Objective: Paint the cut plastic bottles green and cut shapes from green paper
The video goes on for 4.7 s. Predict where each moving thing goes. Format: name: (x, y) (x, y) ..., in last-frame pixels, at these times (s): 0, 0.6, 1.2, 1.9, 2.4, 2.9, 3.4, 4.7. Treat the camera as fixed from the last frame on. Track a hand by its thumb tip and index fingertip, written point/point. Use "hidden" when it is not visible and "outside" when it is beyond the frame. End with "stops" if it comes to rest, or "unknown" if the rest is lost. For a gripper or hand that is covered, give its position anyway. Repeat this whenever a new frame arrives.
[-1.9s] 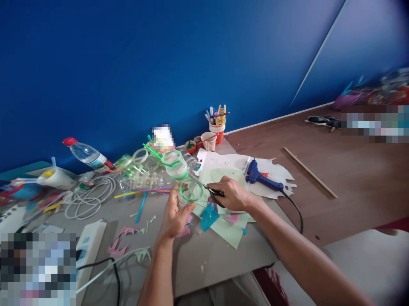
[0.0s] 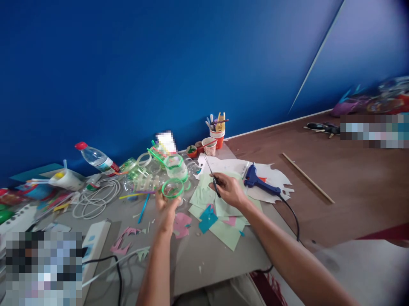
black-handled scissors: (213, 179) (213, 179) (211, 180) (211, 180) (211, 180) (211, 180) (219, 174) (222, 169)
cut bottle top with green rim: (173, 190) (154, 195) (159, 193) (162, 192) (163, 188) stops
left hand: (179, 196)/(170, 185) (164, 198)/(152, 192) (168, 197)/(157, 192) (171, 196)/(154, 190) (171, 195)/(156, 187) (151, 201)/(147, 196) (201, 198)/(204, 191) (205, 186)/(208, 177)
right hand: (211, 184)/(210, 181) (211, 185)/(213, 185) (210, 186)/(211, 185) (209, 187)/(211, 186) (209, 188)/(210, 187) (209, 188)/(211, 188) (216, 179)/(215, 172) (220, 174)/(219, 166)

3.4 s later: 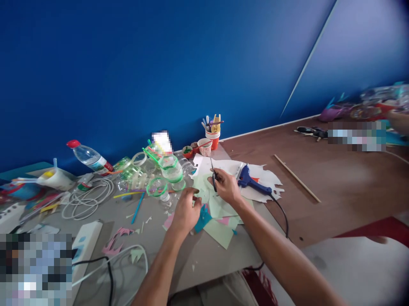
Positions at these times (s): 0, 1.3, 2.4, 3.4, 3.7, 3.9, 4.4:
black-handled scissors: (213, 174) (217, 170) (223, 168) (222, 173) (221, 170) (226, 167) (223, 171)
large light green paper sheet: (214, 194) (220, 194) (212, 200) (213, 200) (210, 197) (207, 192) (204, 192)
left hand: (196, 198)/(199, 191) (200, 186)/(203, 177) (188, 209)/(185, 211) (191, 197)/(189, 194) (184, 192)/(183, 189) (180, 191)/(189, 196) (190, 196)/(190, 197)
right hand: (211, 179)/(210, 172) (215, 174)/(214, 167) (219, 170)/(217, 166) (221, 183)/(213, 176) (218, 180)/(216, 174) (222, 175)/(222, 171) (217, 181)/(216, 172)

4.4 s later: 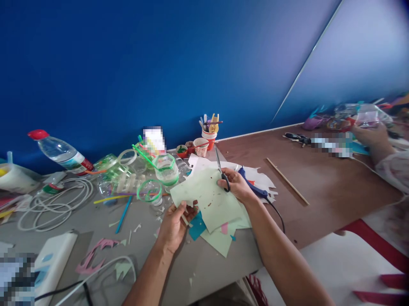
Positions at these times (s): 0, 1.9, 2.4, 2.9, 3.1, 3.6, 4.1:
black-handled scissors: (222, 173) (214, 178) (234, 215) (200, 270) (223, 230) (219, 219) (224, 214)
large light green paper sheet: (208, 197) hidden hidden hidden (201, 203) (201, 202) (203, 199)
right hand: (217, 184)/(214, 174) (222, 189)/(207, 180) (247, 242)/(218, 213) outside/(186, 272) (229, 257)/(206, 227) (222, 231)/(210, 220) (226, 221)/(215, 213)

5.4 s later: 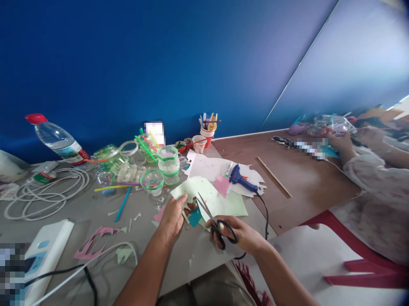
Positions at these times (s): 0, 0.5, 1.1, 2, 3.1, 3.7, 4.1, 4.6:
black-handled scissors: (215, 224) (214, 224) (212, 223) (210, 224) (205, 216) (202, 215) stops
right hand: (220, 226)/(207, 230) (216, 226)/(207, 231) (211, 225)/(207, 231) (210, 224)/(208, 235) (201, 217)/(201, 229) (199, 217)/(198, 226) (197, 217)/(199, 227) (195, 219)/(202, 226)

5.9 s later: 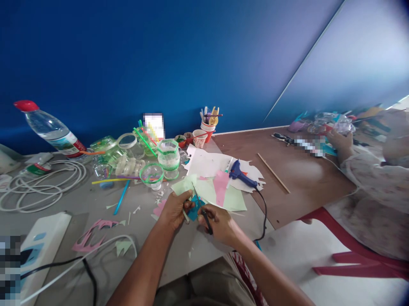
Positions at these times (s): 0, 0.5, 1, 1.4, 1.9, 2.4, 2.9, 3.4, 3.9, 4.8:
black-handled scissors: (202, 209) (205, 207) (204, 205) (203, 203) (204, 204) (225, 166) (217, 157) (206, 162) (202, 167) (206, 163)
large light green paper sheet: (206, 190) (208, 192) (210, 191) (214, 190) (217, 194) (236, 167) (215, 170) (218, 167) stops
small light green paper piece: hidden hidden hidden hidden (188, 188) (185, 188) (187, 184) (189, 183) (192, 185) (188, 174)
left hand: (196, 190)/(190, 192) (198, 192)/(191, 193) (200, 194)/(194, 195) (200, 195)/(194, 195) (201, 195)/(194, 195) (194, 191)/(189, 192) (192, 189)/(187, 187) (193, 188)/(187, 187) (194, 189)/(189, 186) (188, 181)/(185, 183)
right hand: (197, 217)/(201, 220) (200, 214)/(204, 219) (197, 210)/(201, 213) (198, 208)/(201, 212) (198, 207)/(201, 213) (229, 159)/(218, 168) (218, 158)/(211, 158) (202, 172)/(200, 162) (200, 178)/(198, 170) (200, 170)/(201, 164)

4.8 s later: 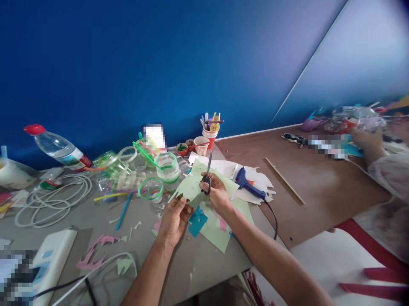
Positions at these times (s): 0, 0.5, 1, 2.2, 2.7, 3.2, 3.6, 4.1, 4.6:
black-handled scissors: (208, 176) (210, 177) (204, 182) (204, 180) (223, 173) (221, 172) (213, 178) (205, 180) (204, 180)
large light green paper sheet: (220, 180) (220, 180) (220, 180) (220, 180) (209, 179) (204, 183) stops
small light green paper piece: (189, 190) (191, 194) (198, 207) (187, 193) (187, 197) stops
left hand: (188, 198)/(186, 199) (190, 202)/(185, 201) (196, 209)/(195, 208) (192, 201)/(187, 196) stops
right hand: (201, 185)/(203, 177) (204, 183)/(204, 176) (203, 194)/(198, 185) (203, 189)/(198, 182) (225, 168)/(220, 171) (225, 173)/(215, 172) (215, 182)/(206, 178) (206, 184)/(200, 181) (208, 182)/(199, 180)

